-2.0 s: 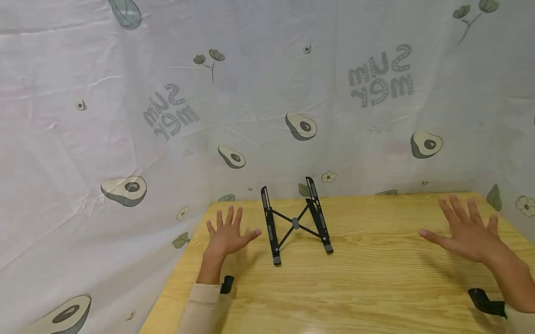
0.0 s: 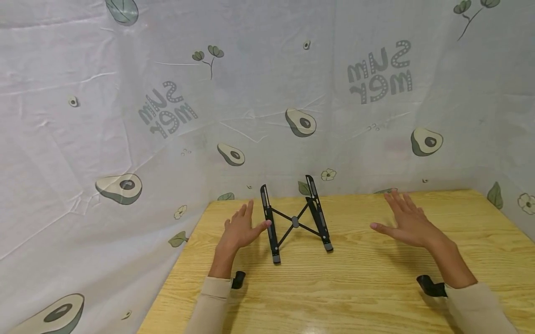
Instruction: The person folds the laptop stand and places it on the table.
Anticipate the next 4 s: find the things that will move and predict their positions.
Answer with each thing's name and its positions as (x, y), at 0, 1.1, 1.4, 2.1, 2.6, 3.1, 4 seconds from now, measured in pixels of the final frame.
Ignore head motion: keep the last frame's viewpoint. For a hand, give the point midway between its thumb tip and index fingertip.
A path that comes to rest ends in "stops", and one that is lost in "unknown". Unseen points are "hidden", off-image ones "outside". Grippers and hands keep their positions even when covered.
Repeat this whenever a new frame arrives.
left hand: (255, 210) (259, 205) (258, 202) (262, 200) (260, 205) (260, 208) (261, 212)

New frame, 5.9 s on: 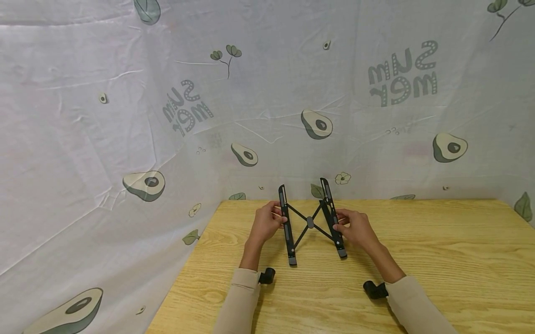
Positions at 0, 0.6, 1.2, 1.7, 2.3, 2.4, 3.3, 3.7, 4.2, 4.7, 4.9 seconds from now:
left hand: (279, 211) (281, 211) (285, 211) (285, 210) (286, 211) (286, 211) (289, 211) (291, 210) (294, 211) stops

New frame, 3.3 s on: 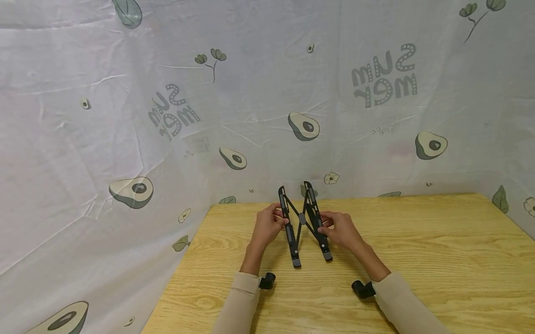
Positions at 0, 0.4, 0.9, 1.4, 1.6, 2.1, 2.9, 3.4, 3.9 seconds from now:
left hand: (280, 212) (281, 212) (284, 212) (286, 213) (286, 213) (289, 213) stops

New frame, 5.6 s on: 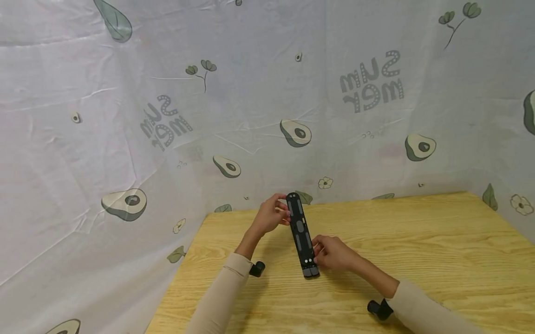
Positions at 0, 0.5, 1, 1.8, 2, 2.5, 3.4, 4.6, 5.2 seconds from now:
black folding laptop stand: (300, 228) (301, 230) (300, 232) (290, 237) (289, 237) stops
left hand: (283, 204) (287, 204) (289, 205) (287, 211) (287, 211) (288, 213) (284, 216) (272, 244) (274, 253)
right hand: (306, 254) (305, 259) (300, 263) (284, 270) (282, 270) (278, 271) (277, 267) (306, 232) (309, 227)

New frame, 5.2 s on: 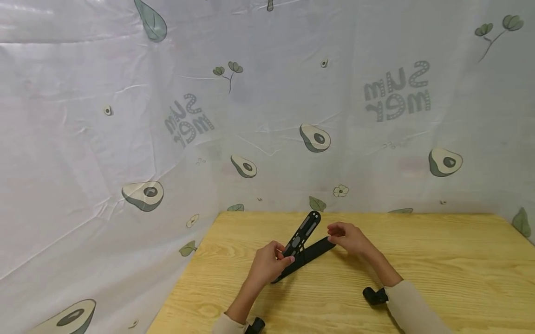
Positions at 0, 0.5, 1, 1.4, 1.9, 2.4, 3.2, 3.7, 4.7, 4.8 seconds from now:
black folding laptop stand: (297, 243) (296, 244) (296, 243) (301, 241) (306, 238) (306, 237) stops
left hand: (284, 255) (284, 256) (282, 259) (283, 256) (286, 251) (286, 248) (287, 243) stops
right hand: (322, 234) (319, 234) (319, 237) (326, 241) (336, 244) (338, 250) (341, 255) stops

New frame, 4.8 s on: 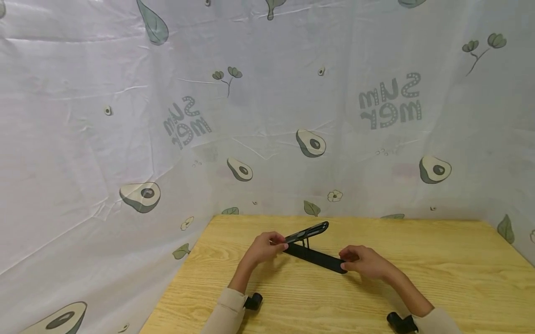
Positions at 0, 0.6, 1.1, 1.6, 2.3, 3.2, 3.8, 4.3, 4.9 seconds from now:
left hand: (281, 244) (281, 244) (283, 238) (284, 236) (278, 235) (286, 232) (285, 234) (282, 235) (289, 237)
right hand: (334, 261) (333, 261) (330, 267) (322, 275) (324, 273) (317, 279) (307, 287) (310, 284) (307, 289)

